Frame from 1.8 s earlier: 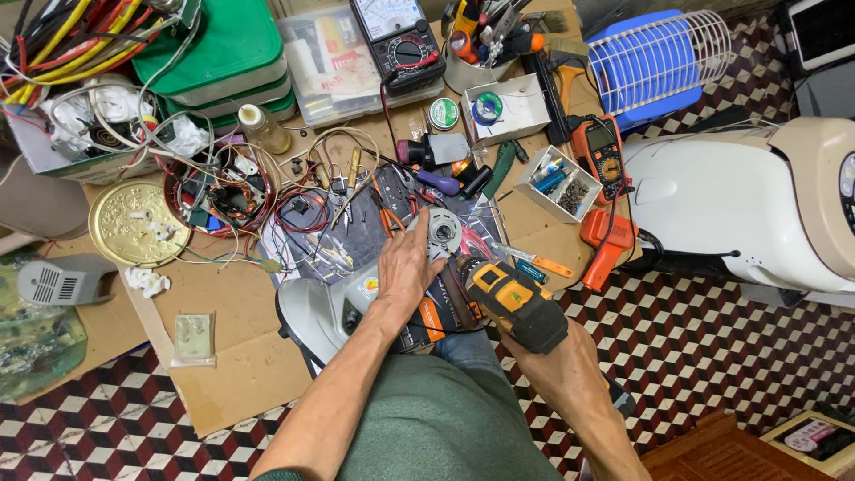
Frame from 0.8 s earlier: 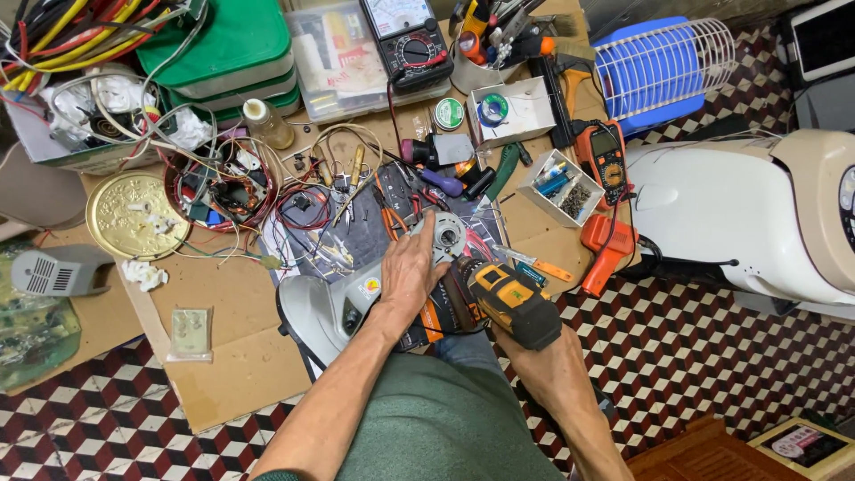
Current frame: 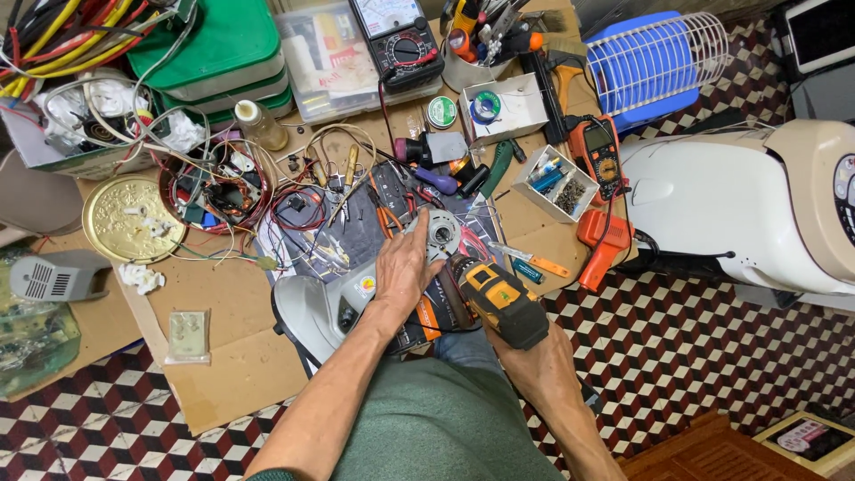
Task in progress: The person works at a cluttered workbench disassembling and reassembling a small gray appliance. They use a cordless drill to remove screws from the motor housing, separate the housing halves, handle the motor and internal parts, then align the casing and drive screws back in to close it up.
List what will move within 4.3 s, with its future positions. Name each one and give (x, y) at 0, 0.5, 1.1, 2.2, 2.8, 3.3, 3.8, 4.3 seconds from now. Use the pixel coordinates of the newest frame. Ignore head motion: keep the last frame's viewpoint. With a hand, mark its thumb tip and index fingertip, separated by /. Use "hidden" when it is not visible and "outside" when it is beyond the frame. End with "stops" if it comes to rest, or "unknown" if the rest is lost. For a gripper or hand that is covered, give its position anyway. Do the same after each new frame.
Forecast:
orange and black cordless drill: (501, 302) (501, 301) (500, 299) (508, 306) (550, 336) (551, 355) (549, 354) (507, 374)
left hand: (439, 267)/(421, 208) (439, 267)/(421, 208) (438, 267)/(420, 208) (438, 265)/(418, 206) (402, 243)/(414, 242) (404, 246)/(416, 248) (405, 245)/(419, 248) (412, 244)/(426, 253)
right hand: (489, 329)/(499, 322) (487, 327)/(500, 318) (485, 325)/(496, 315) (499, 345)/(519, 268) (517, 356)/(521, 335) (522, 381)/(524, 360) (520, 382)/(520, 363) (492, 396)/(518, 328)

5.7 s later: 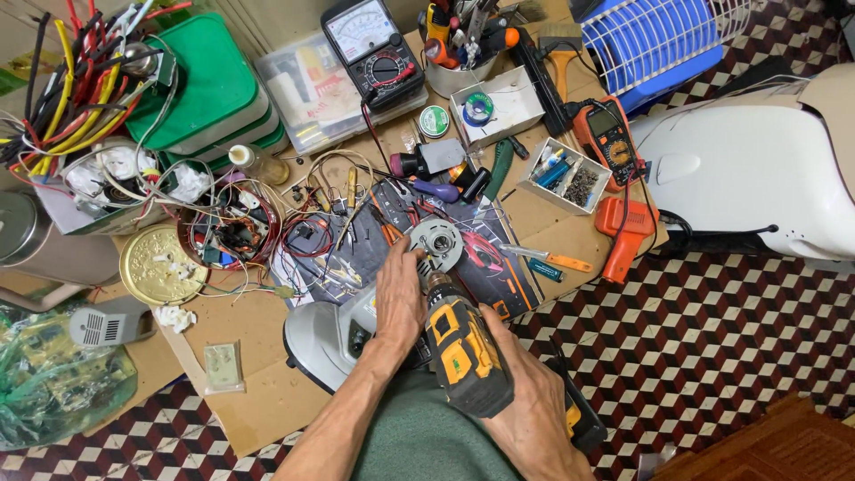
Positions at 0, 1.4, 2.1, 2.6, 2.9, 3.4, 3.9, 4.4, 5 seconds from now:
orange and black cordless drill: (464, 351) (471, 332) (480, 279) (472, 261) (465, 252) (451, 245) (451, 243) stops
left hand: (430, 279)/(418, 251) (427, 285)/(402, 230) stops
right hand: (456, 385)/(489, 298) (468, 364)/(490, 283) (472, 315)/(486, 288) (461, 296)/(474, 269) (460, 289)/(466, 271) (433, 281)/(443, 253) (447, 281)/(443, 253) (448, 284)/(462, 254) (449, 276)/(464, 250)

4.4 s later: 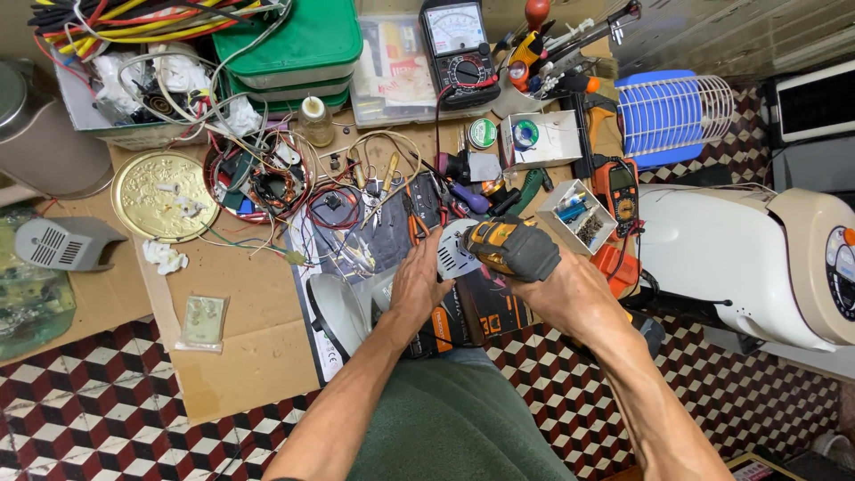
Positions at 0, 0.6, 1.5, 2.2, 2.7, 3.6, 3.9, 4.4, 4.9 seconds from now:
orange and black cordless drill: (512, 249) (515, 245) (499, 229) (522, 259) (565, 312) (561, 314) (538, 310) (534, 324) (625, 332)
left hand: (450, 285)/(438, 227) (451, 286)/(437, 228) (471, 275)/(444, 215) (471, 274)/(444, 216) (470, 278)/(445, 216) (471, 279)/(445, 216) (463, 281)/(446, 216) (458, 285)/(456, 217) (460, 280)/(459, 209)
right hand: (504, 286)/(516, 263) (505, 279)/(517, 260) (533, 259)/(506, 219) (547, 278)/(506, 202) (539, 343)/(542, 320) (534, 341)/(539, 319) (555, 334)/(526, 263) (577, 320)/(513, 266) (588, 376)/(595, 297)

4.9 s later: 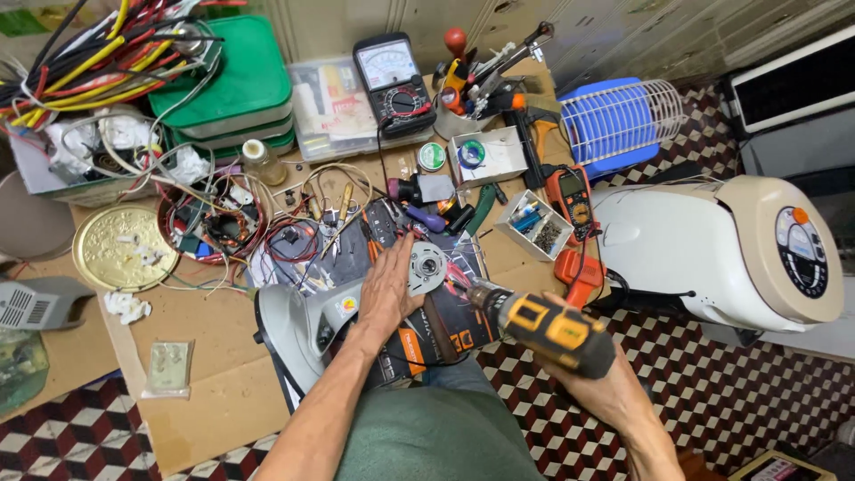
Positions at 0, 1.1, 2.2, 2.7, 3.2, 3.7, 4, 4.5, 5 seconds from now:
orange and black cordless drill: (548, 329) (511, 268) (502, 284) stops
gray desk fan body with motor: (342, 307) (323, 305) (285, 361) (282, 361) (280, 358) (280, 356) (281, 355) (276, 357) (266, 358)
left hand: (420, 301)/(407, 233) (413, 295)/(392, 239) (301, 412)/(260, 329) (239, 408)/(237, 367) (223, 375)/(246, 388) (231, 377)/(244, 368) (233, 377)/(247, 367) (219, 384)/(233, 372) (216, 381)/(231, 370)
right hand: (545, 381)/(540, 301) (501, 290)/(493, 288) (378, 349)/(378, 329) (378, 349)/(374, 326) (398, 355)/(393, 337) (402, 354)/(398, 334) (385, 357)/(380, 338) (344, 374)/(348, 298) (326, 374)/(323, 294)

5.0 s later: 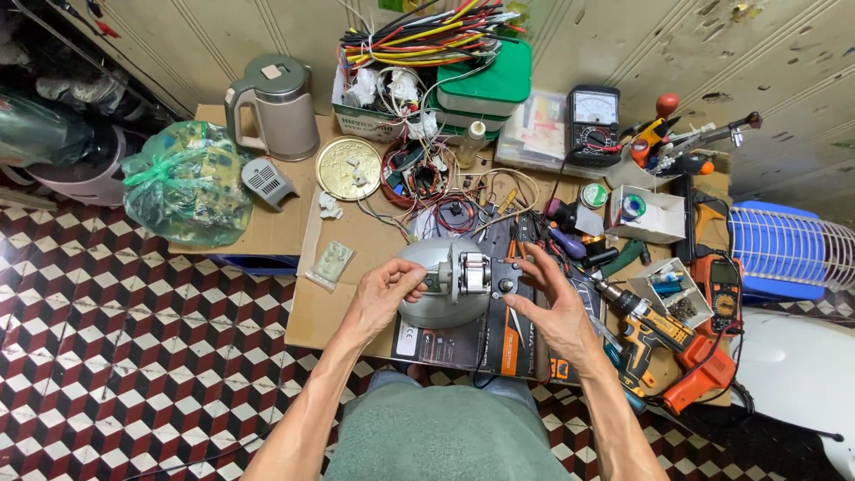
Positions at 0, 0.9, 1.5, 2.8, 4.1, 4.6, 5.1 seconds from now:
gray desk fan body with motor: (452, 278) (447, 278) (457, 275) (450, 286) (484, 291) (463, 274) (463, 274)
left hand: (419, 273)/(423, 276) (409, 258)/(416, 268) (429, 264)/(430, 285) (404, 277)/(410, 271) (462, 295)/(453, 256) (404, 313)/(380, 288) (411, 345)/(388, 331)
right hand: (506, 302)/(525, 245) (505, 301)/(528, 246) (510, 300)/(531, 247) (550, 325)/(549, 298) (532, 310)/(543, 291) (606, 317)/(631, 282) (542, 304)/(551, 259)

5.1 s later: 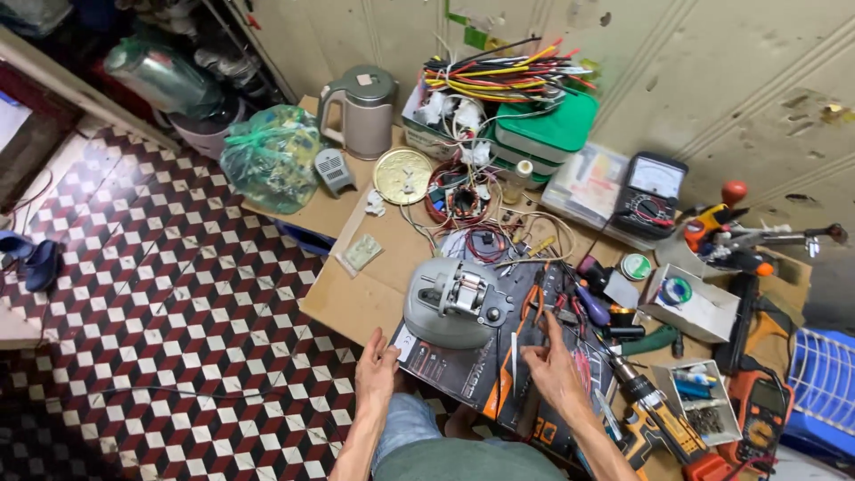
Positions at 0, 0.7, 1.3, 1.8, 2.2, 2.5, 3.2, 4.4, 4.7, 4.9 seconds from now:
gray vented plastic motor cover: (334, 171) (334, 171) (329, 159) (321, 153) (310, 197) (317, 209) (312, 216) (431, 405) (472, 410) (500, 413)
left hand: (392, 350)/(377, 330) (351, 242)/(331, 228) (330, 181)/(316, 136) (325, 171)/(312, 127) (315, 217)/(291, 168) (324, 227)/(294, 178) (316, 233)/(289, 185) (438, 435)/(407, 358) (479, 441)/(456, 364) (506, 444)/(495, 367)
right hand: (526, 350)/(549, 311) (400, 359)/(414, 315) (369, 316)/(401, 293) (357, 281)/(385, 259) (369, 241)/(382, 238) (387, 192)/(392, 190) (381, 198)/(384, 197) (584, 392)/(578, 390) (527, 445)/(546, 394) (492, 466)/(528, 392)

